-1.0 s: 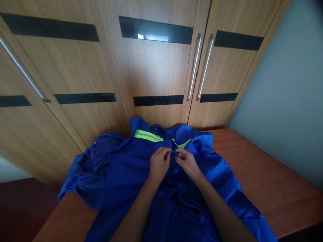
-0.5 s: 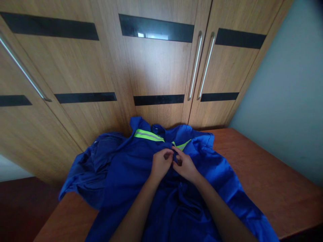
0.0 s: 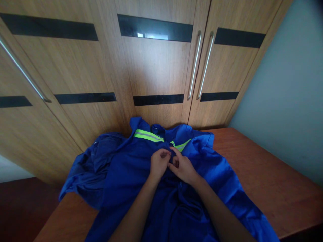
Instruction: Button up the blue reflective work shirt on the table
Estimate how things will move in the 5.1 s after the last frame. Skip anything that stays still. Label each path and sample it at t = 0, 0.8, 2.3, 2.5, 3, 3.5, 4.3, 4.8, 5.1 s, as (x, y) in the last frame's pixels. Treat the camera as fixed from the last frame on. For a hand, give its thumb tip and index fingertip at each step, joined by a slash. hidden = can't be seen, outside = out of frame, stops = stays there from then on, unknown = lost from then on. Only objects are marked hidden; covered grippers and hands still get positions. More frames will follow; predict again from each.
left hand: (170, 154)/(171, 154) (171, 152)/(171, 153) (170, 157)/(175, 155) (169, 167)/(176, 166) (167, 165)/(171, 163) (168, 167)/(173, 157) (170, 149)/(174, 149) (168, 152)/(168, 156) (165, 162)/(169, 164)
right hand: (170, 165)/(169, 148) (176, 154)/(174, 154) (186, 147)/(184, 149) (189, 151)/(183, 142) (186, 154)/(182, 153) (187, 146)/(186, 147) (187, 146)/(186, 144) (190, 147)/(190, 144) (188, 148)/(187, 146)

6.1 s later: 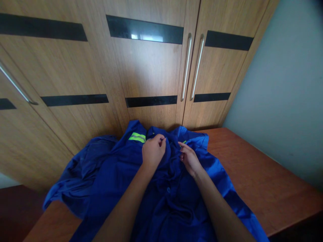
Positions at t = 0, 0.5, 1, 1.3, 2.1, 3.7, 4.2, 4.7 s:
left hand: (164, 140)/(164, 141) (165, 157)/(165, 158) (163, 170)/(163, 171) (165, 169)/(162, 168) (156, 129)/(155, 125) outside/(178, 230) outside outside
right hand: (181, 151)/(178, 143) (177, 151)/(176, 147) (179, 152)/(177, 147) (179, 151)/(179, 147) (176, 180)/(173, 175) (175, 161)/(174, 151) (175, 161)/(175, 151) (174, 165)/(169, 159)

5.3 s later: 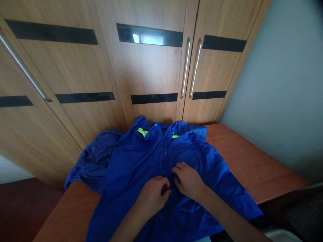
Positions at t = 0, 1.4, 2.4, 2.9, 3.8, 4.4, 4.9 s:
left hand: (168, 191)/(170, 190) (166, 173)/(169, 176) (166, 171)/(170, 173) (168, 178)/(171, 176) (173, 167)/(171, 177) (175, 156)/(173, 162) (174, 169)/(173, 171)
right hand: (177, 179)/(172, 174) (174, 172)/(171, 173) (174, 171)/(171, 172) (181, 167)/(179, 165) (170, 182)/(174, 182) (180, 173)/(182, 174) (182, 177)/(177, 174)

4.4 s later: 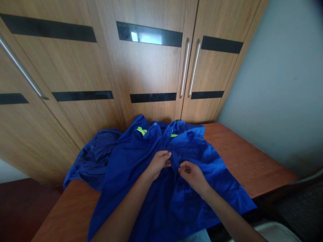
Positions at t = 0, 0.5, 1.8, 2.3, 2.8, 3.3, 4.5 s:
left hand: (174, 153)/(172, 159) (173, 167)/(172, 168) (166, 178)/(167, 177) (168, 173)/(170, 174) stops
right hand: (178, 170)/(180, 171) (180, 174)/(176, 171) (178, 172)/(178, 172) (173, 172)/(171, 173) stops

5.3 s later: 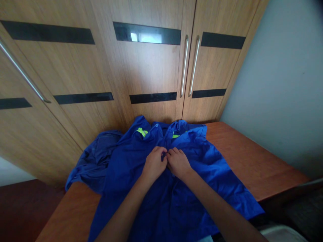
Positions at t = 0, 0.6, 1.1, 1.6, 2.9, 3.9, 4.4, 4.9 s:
right hand: (168, 160)/(167, 158) (170, 157)/(167, 155) (170, 154)/(168, 153) (176, 153)/(174, 152) (173, 142)/(175, 147) (173, 144)/(175, 148) (172, 156)/(172, 150) (168, 156)/(168, 153)

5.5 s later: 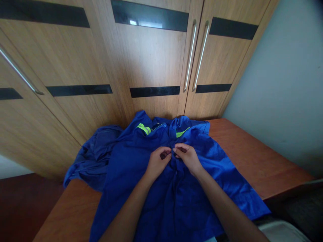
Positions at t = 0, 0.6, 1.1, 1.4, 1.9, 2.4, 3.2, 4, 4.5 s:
left hand: (171, 155)/(172, 152) (169, 152)/(170, 151) (170, 152)/(172, 152) (169, 152)/(170, 152) (169, 155)/(170, 156) (174, 160)/(175, 161) (171, 151)/(173, 147) (165, 148)/(169, 146) (165, 147)/(167, 151)
right hand: (173, 149)/(174, 148) (173, 150)/(173, 147) (175, 153)/(171, 149) (173, 152)/(176, 149) (173, 154)/(172, 153) (177, 140)/(179, 145) (176, 148)/(174, 150) (171, 147)/(171, 143) (171, 148)/(170, 150)

